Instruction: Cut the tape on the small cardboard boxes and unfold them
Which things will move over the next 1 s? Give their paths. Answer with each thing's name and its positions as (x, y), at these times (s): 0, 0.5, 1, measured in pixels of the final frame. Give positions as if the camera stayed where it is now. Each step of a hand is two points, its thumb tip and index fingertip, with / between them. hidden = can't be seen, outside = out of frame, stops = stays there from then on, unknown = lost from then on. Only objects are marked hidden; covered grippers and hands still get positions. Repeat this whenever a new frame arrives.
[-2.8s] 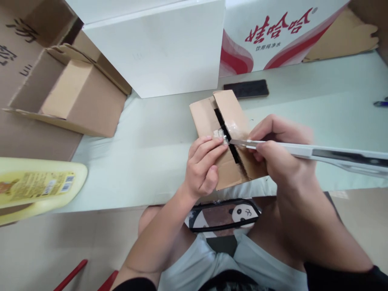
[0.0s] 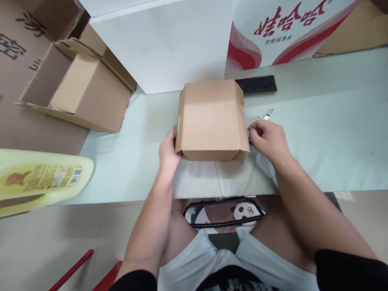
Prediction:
left hand: (181, 145)/(180, 131) (179, 145)/(182, 138) (173, 137)/(176, 140)
right hand: (252, 133)/(247, 133) (250, 137)/(245, 135) (253, 138)/(245, 144)

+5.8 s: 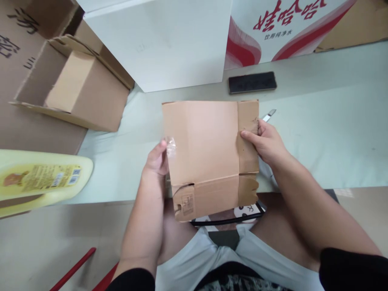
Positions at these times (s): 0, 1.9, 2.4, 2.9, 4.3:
small brown cardboard box: (212, 155) hidden (355, 28) stops
left hand: (168, 137)/(176, 136) (163, 123)/(169, 124) (175, 121)/(178, 128) (177, 123)/(181, 129) (90, 141)/(96, 148)

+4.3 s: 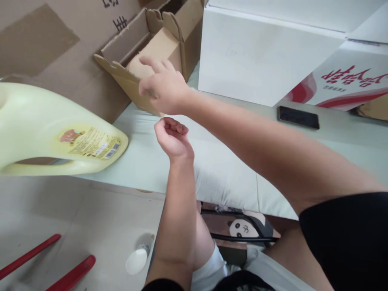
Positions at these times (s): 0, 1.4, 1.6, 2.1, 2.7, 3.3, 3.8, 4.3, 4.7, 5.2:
white utility knife: hidden hidden hidden hidden hidden hidden (315, 148) (306, 147) (314, 141) (370, 137)
narrow taped brown cardboard box: (144, 57) (267, 152) (267, 151) (271, 143) (271, 137) (262, 141) (257, 140) (251, 126) (242, 107) (265, 104)
left hand: (160, 117)/(170, 126) (258, 120)/(254, 106) (263, 126)/(257, 110) (247, 127)/(263, 127) (273, 137)/(264, 131) (264, 138)/(268, 127) (257, 142)/(263, 125) (249, 159)/(244, 119) (236, 138)/(219, 109) (239, 127)/(238, 134)
right hand: (154, 94)/(143, 95) (366, 172)/(352, 180) (357, 170)/(336, 153) (342, 157)/(342, 129) (365, 161)/(321, 143) (329, 149)/(312, 140) (300, 151)/(298, 149) (294, 149)/(302, 146) (306, 136)/(300, 144) (356, 142)/(316, 142)

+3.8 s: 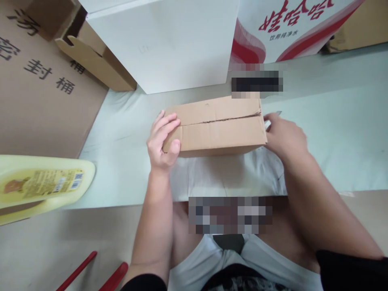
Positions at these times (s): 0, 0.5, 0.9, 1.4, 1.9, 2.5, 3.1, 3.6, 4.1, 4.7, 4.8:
white utility knife: (272, 118) (260, 120) (259, 113) (278, 99) (249, 114) (343, 75) (270, 142) (264, 141) (264, 141) (269, 142) (268, 142)
narrow taped brown cardboard box: (215, 127) (207, 115) (193, 98) (211, 87) (226, 115) (231, 123) (227, 122) stops
left hand: (179, 140)/(181, 121) (188, 157)/(167, 119) (159, 143)/(145, 117) (175, 126)/(190, 130) (183, 133)/(183, 130) (236, 171)/(234, 147) (242, 174)/(238, 148) stops
right hand: (257, 126)/(261, 122) (252, 126)/(259, 120) (251, 110)/(252, 120) (272, 108)/(245, 119) (253, 120)/(238, 130) (307, 111)/(310, 73) (248, 132)/(255, 132) (242, 133)/(254, 134) (244, 133)/(255, 135) stops

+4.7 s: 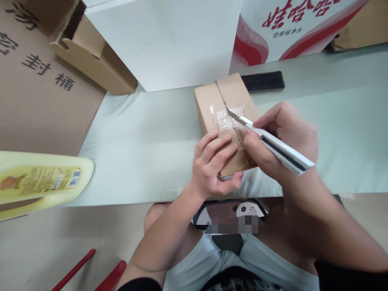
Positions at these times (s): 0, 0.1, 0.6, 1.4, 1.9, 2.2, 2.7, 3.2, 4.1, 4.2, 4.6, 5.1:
white utility knife: (272, 141) (270, 142) (273, 144) (275, 146) (275, 147) (278, 149) (284, 151) (286, 156) (297, 166) (301, 169) (311, 178) hidden
right hand: (247, 134)/(259, 134) (246, 134)/(258, 134) (247, 135)/(261, 135) (248, 138)/(260, 137) (248, 139)/(260, 138) (250, 141)/(263, 141) (253, 141)/(266, 145) (257, 144)/(268, 147) (262, 150)/(274, 156) (263, 152)/(277, 160) (267, 158)/(284, 170) unknown

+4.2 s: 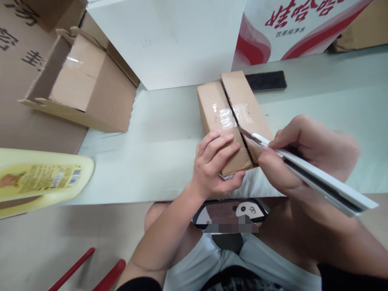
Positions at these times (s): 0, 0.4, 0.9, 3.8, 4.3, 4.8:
white utility knife: (304, 168) (315, 178) hidden (296, 142) (296, 142) hidden
narrow taped brown cardboard box: (232, 122) (234, 122) (235, 122) (227, 136) (228, 134) (217, 137)
left hand: (246, 174)/(240, 147) (245, 175)/(239, 147) (246, 175)/(238, 148) (138, 134)/(157, 143) (153, 128)/(175, 130) (149, 125)/(147, 133)
right hand: (267, 151)/(281, 160) (272, 157)/(289, 169) unknown

